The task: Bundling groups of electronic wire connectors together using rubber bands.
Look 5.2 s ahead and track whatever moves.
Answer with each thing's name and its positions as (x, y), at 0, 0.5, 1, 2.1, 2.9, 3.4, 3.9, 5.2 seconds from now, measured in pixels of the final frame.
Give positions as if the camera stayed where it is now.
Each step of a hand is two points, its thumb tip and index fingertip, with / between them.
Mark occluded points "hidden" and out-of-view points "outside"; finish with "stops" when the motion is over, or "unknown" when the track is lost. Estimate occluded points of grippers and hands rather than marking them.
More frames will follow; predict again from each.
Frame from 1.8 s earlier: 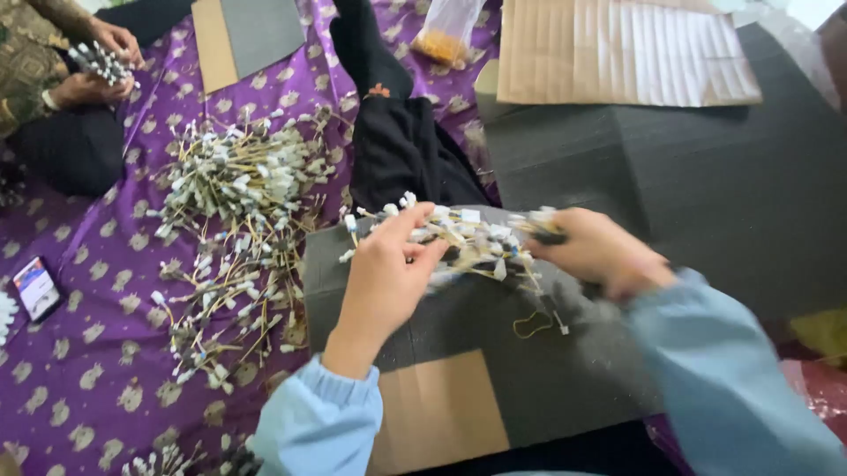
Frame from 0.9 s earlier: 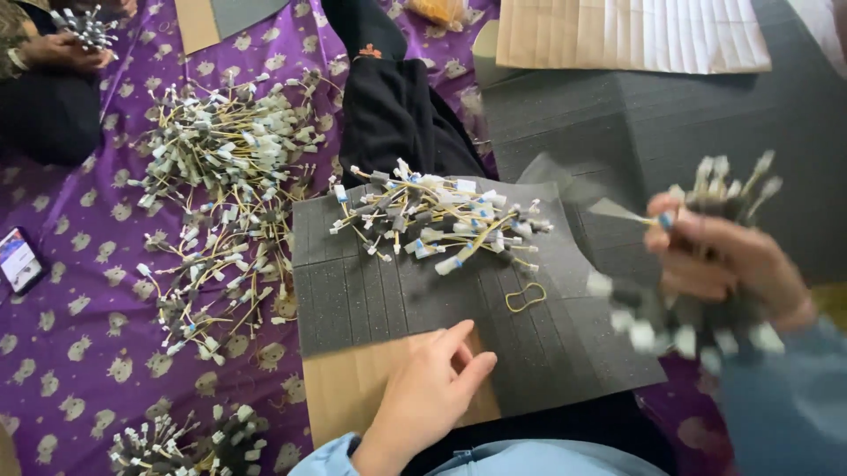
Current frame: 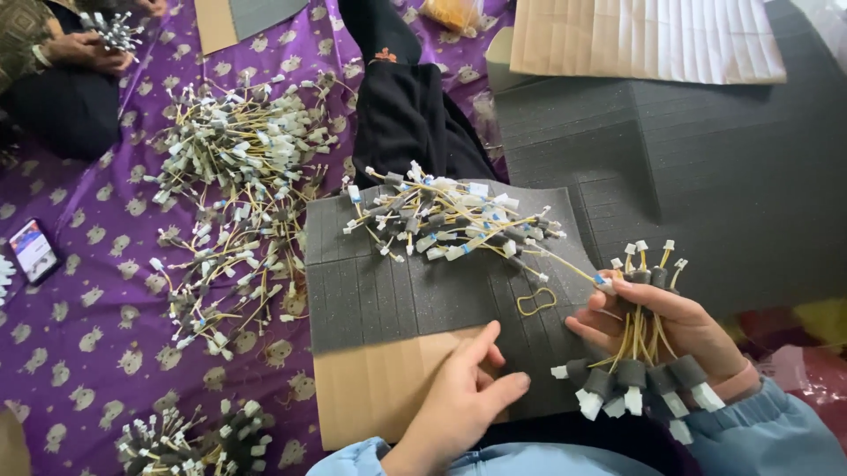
bunch of foam-wrapped wire connectors: (638, 337) (651, 330) (620, 363) (604, 362) (596, 376) (596, 377) (581, 368) (576, 372)
yellow wire with white connectors: (562, 262) (573, 251) (507, 268) (481, 273) (461, 279) (457, 281) (444, 290) (452, 341)
gray foam strip: hidden (514, 375) (510, 412) (480, 362) (495, 367) (492, 368) (485, 338) (497, 300)
left hand: (518, 384)/(500, 332) (500, 400)/(499, 374) (504, 373)/(479, 302) (480, 343)/(474, 360) (504, 345)/(501, 363) (502, 345)/(501, 358) (496, 358)/(488, 340) (483, 389)/(487, 376)
right hand: (626, 282)/(608, 274) (640, 276)/(622, 262) (596, 314)/(564, 280) (548, 337)/(557, 316) (533, 357)/(541, 332) (531, 365)/(539, 337) (534, 349)/(539, 334) (544, 386)/(525, 348)

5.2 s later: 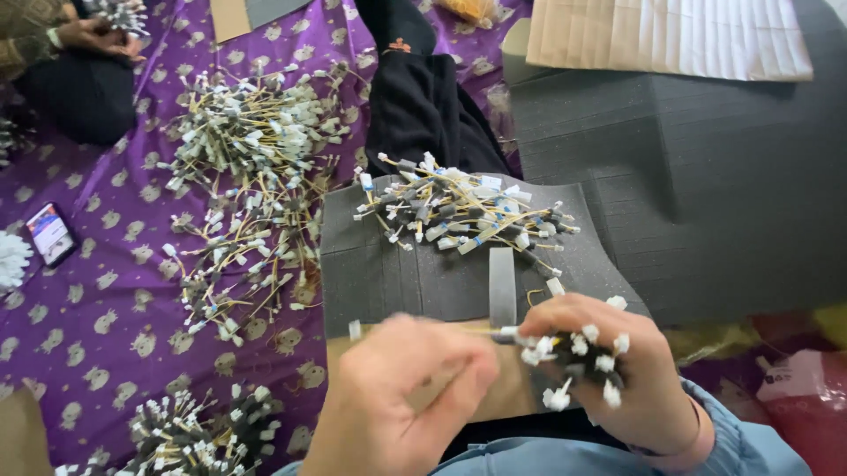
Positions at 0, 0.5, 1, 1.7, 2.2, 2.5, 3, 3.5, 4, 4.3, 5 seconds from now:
bunch of foam-wrapped wire connectors: (580, 364) (587, 367) (591, 366) (585, 372) (578, 373) (579, 363) (586, 366) (582, 369) (586, 364) (588, 364) (599, 354)
yellow wire with white connectors: (457, 331) (468, 343) (457, 359) (459, 367) (456, 373) (459, 368) (472, 367) (478, 366) (463, 377) (463, 373) (471, 339)
gray foam strip: (502, 291) (504, 308) (519, 368) (489, 345) (484, 343) (500, 341) (505, 349) (509, 356) (509, 361) (508, 360) (531, 328)
left hand: (487, 374)/(491, 363) (490, 334)/(498, 312) (501, 373)/(518, 317) (495, 385)/(516, 353) (494, 390)/(513, 369) (508, 403)/(516, 331) (483, 341)/(499, 324) (492, 351)/(508, 332) (504, 391)/(514, 339) (506, 391)/(508, 338) (433, 376)/(440, 336)
right hand: (547, 377)/(529, 339) (536, 371)/(531, 339) (533, 356)/(534, 331) (534, 386)/(522, 344) (527, 392)/(522, 363) (530, 364)/(535, 343) (540, 347)/(542, 342) (529, 354)/(538, 347) (540, 356)/(533, 342) (546, 367)/(536, 348) (569, 318)/(565, 310)

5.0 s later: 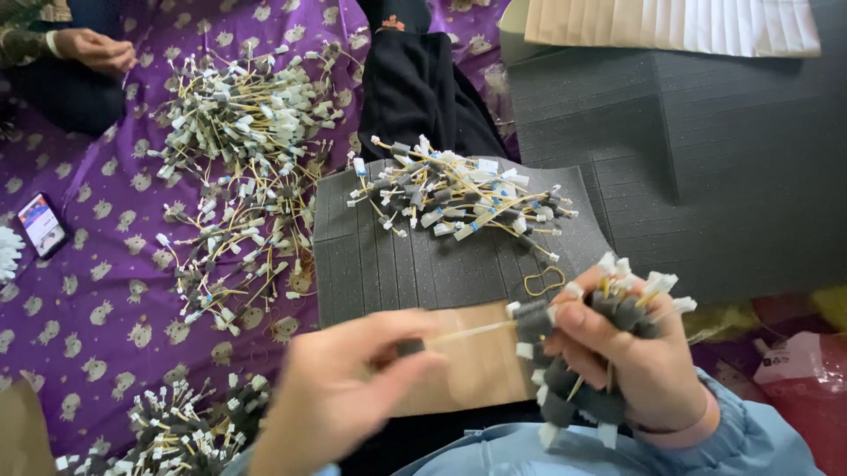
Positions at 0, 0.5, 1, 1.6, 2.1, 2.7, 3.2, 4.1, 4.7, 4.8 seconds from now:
bunch of foam-wrapped wire connectors: (602, 346) (595, 348) (650, 338) (686, 338) (674, 352) (695, 345) (765, 342) (738, 331) (678, 345) (679, 345)
yellow wire with white connectors: hidden hidden (566, 208) (595, 273) (569, 298) (582, 271) (679, 220) (638, 251) (575, 297) (575, 296)
left hand: (431, 370)/(437, 329) (521, 316)/(532, 280) (518, 257)/(522, 257) (489, 261)/(495, 238) (557, 300)/(555, 269) (434, 228)/(458, 225) (437, 264)/(438, 248) (545, 396)/(545, 346) (537, 368)/(540, 361) (548, 397)/(547, 360)
right hand: (572, 310)/(567, 301) (560, 346)/(569, 341) (595, 320)/(572, 276) (649, 337)/(609, 302) (639, 345)/(592, 333) (673, 327)/(630, 319) (796, 311)/(740, 294) (678, 312)/(656, 315) (622, 344)/(603, 351) (620, 342)/(603, 349)

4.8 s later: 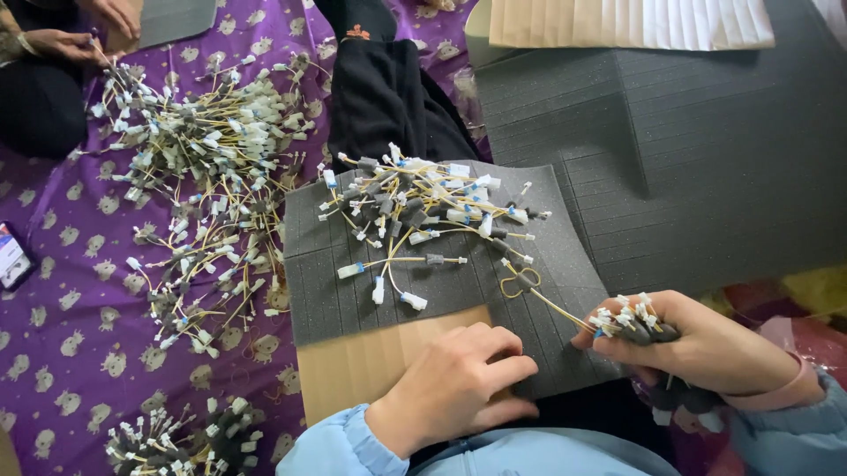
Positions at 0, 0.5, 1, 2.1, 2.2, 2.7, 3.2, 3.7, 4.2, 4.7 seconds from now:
bunch of foam-wrapped wire connectors: (655, 346) (653, 344) (684, 354) (663, 357) (663, 357) (672, 358) (680, 350) (687, 345) (673, 348) (700, 345)
gray foam sheet with exposed brown backing: (450, 288) (447, 285) (431, 281) (426, 272) stops
yellow wire with white connectors: (552, 303) (548, 300) (576, 285) (586, 293) (587, 293) (595, 287) (602, 276) (618, 266) (605, 264) (642, 252)
gray foam strip: hidden hidden hidden hidden hidden hidden hidden (582, 370) (557, 313) (497, 257)
left hand: (530, 410)/(527, 372) (512, 416)/(523, 361) (395, 371)/(410, 343) (583, 413)/(580, 412) (584, 416)/(583, 414) (586, 413)/(580, 408) (585, 424)/(586, 421) (579, 381)/(573, 380) (526, 280)/(534, 285) (451, 246)/(462, 244)
right hand: (599, 347)/(582, 354) (596, 348)/(579, 351) (627, 345)/(600, 345) (621, 364)/(612, 358) (620, 359)/(612, 355) (625, 356)/(617, 350) (630, 346)/(620, 344) (636, 335)/(613, 331) (623, 335)/(601, 323) (650, 334)/(643, 322)

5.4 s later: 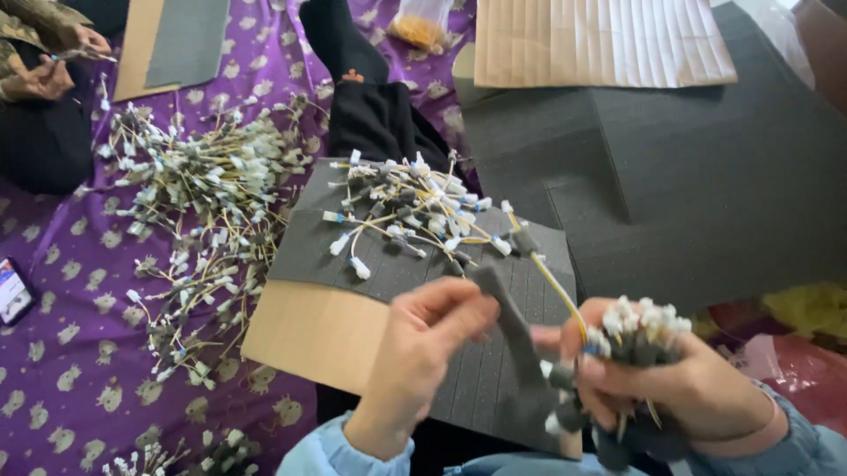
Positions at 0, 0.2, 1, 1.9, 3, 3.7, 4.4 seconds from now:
bunch of foam-wrapped wire connectors: (629, 370) (619, 356) (613, 363) (602, 373) (608, 384) (624, 380) (619, 372)
yellow wire with white connectors: (553, 282) (557, 243) (495, 292) (494, 304) (485, 343) (501, 369) (504, 379)
gray foam strip: (510, 321) (481, 330) (519, 352) (523, 340) (527, 314) (522, 345) (524, 361)
left hand: (488, 314)/(493, 302) (474, 321)/(481, 315) (533, 346)/(520, 363) (510, 362)/(511, 339) (523, 358)/(529, 341) (517, 399)/(531, 360) (528, 410)/(537, 350)
right hand: (586, 367)/(572, 354) (578, 327)/(546, 305) (566, 333)/(553, 339) (551, 365)/(548, 358) (547, 397)/(541, 359) (558, 402)/(554, 356) (556, 382)/(552, 352)

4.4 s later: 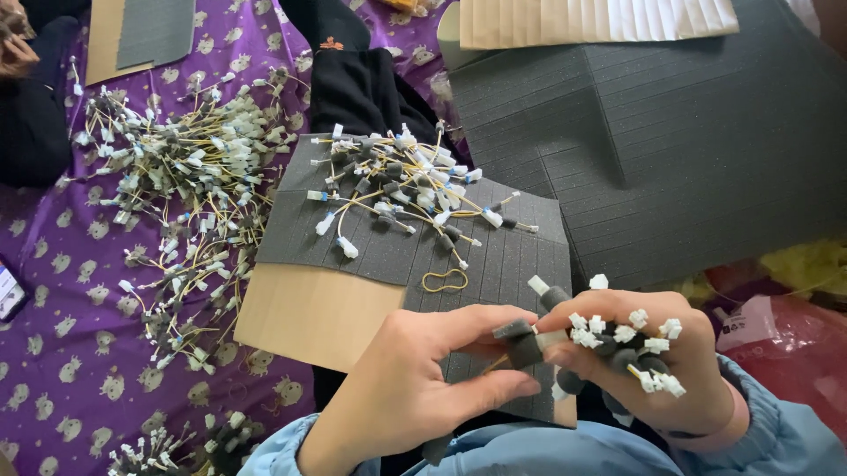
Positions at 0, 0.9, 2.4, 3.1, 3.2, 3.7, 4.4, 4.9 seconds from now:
bunch of foam-wrapped wire connectors: (622, 350) (614, 344) (626, 323) (548, 344) (557, 341) (617, 304) stops
yellow wire with white connectors: hidden hidden (367, 198) (462, 262) (460, 271) (522, 242) stops
left hand: (524, 393)/(534, 331) (540, 373)/(532, 310) (352, 220)/(338, 206) (489, 341)/(493, 323) (479, 353)/(488, 334) (428, 414)/(405, 376) (384, 396)/(372, 354) (386, 404)/(405, 371)
right hand: (555, 362)/(551, 331) (565, 314)/(569, 331) (579, 305)/(568, 308) (505, 325)/(478, 297) (513, 332)/(487, 302) (572, 279)/(553, 265) stops

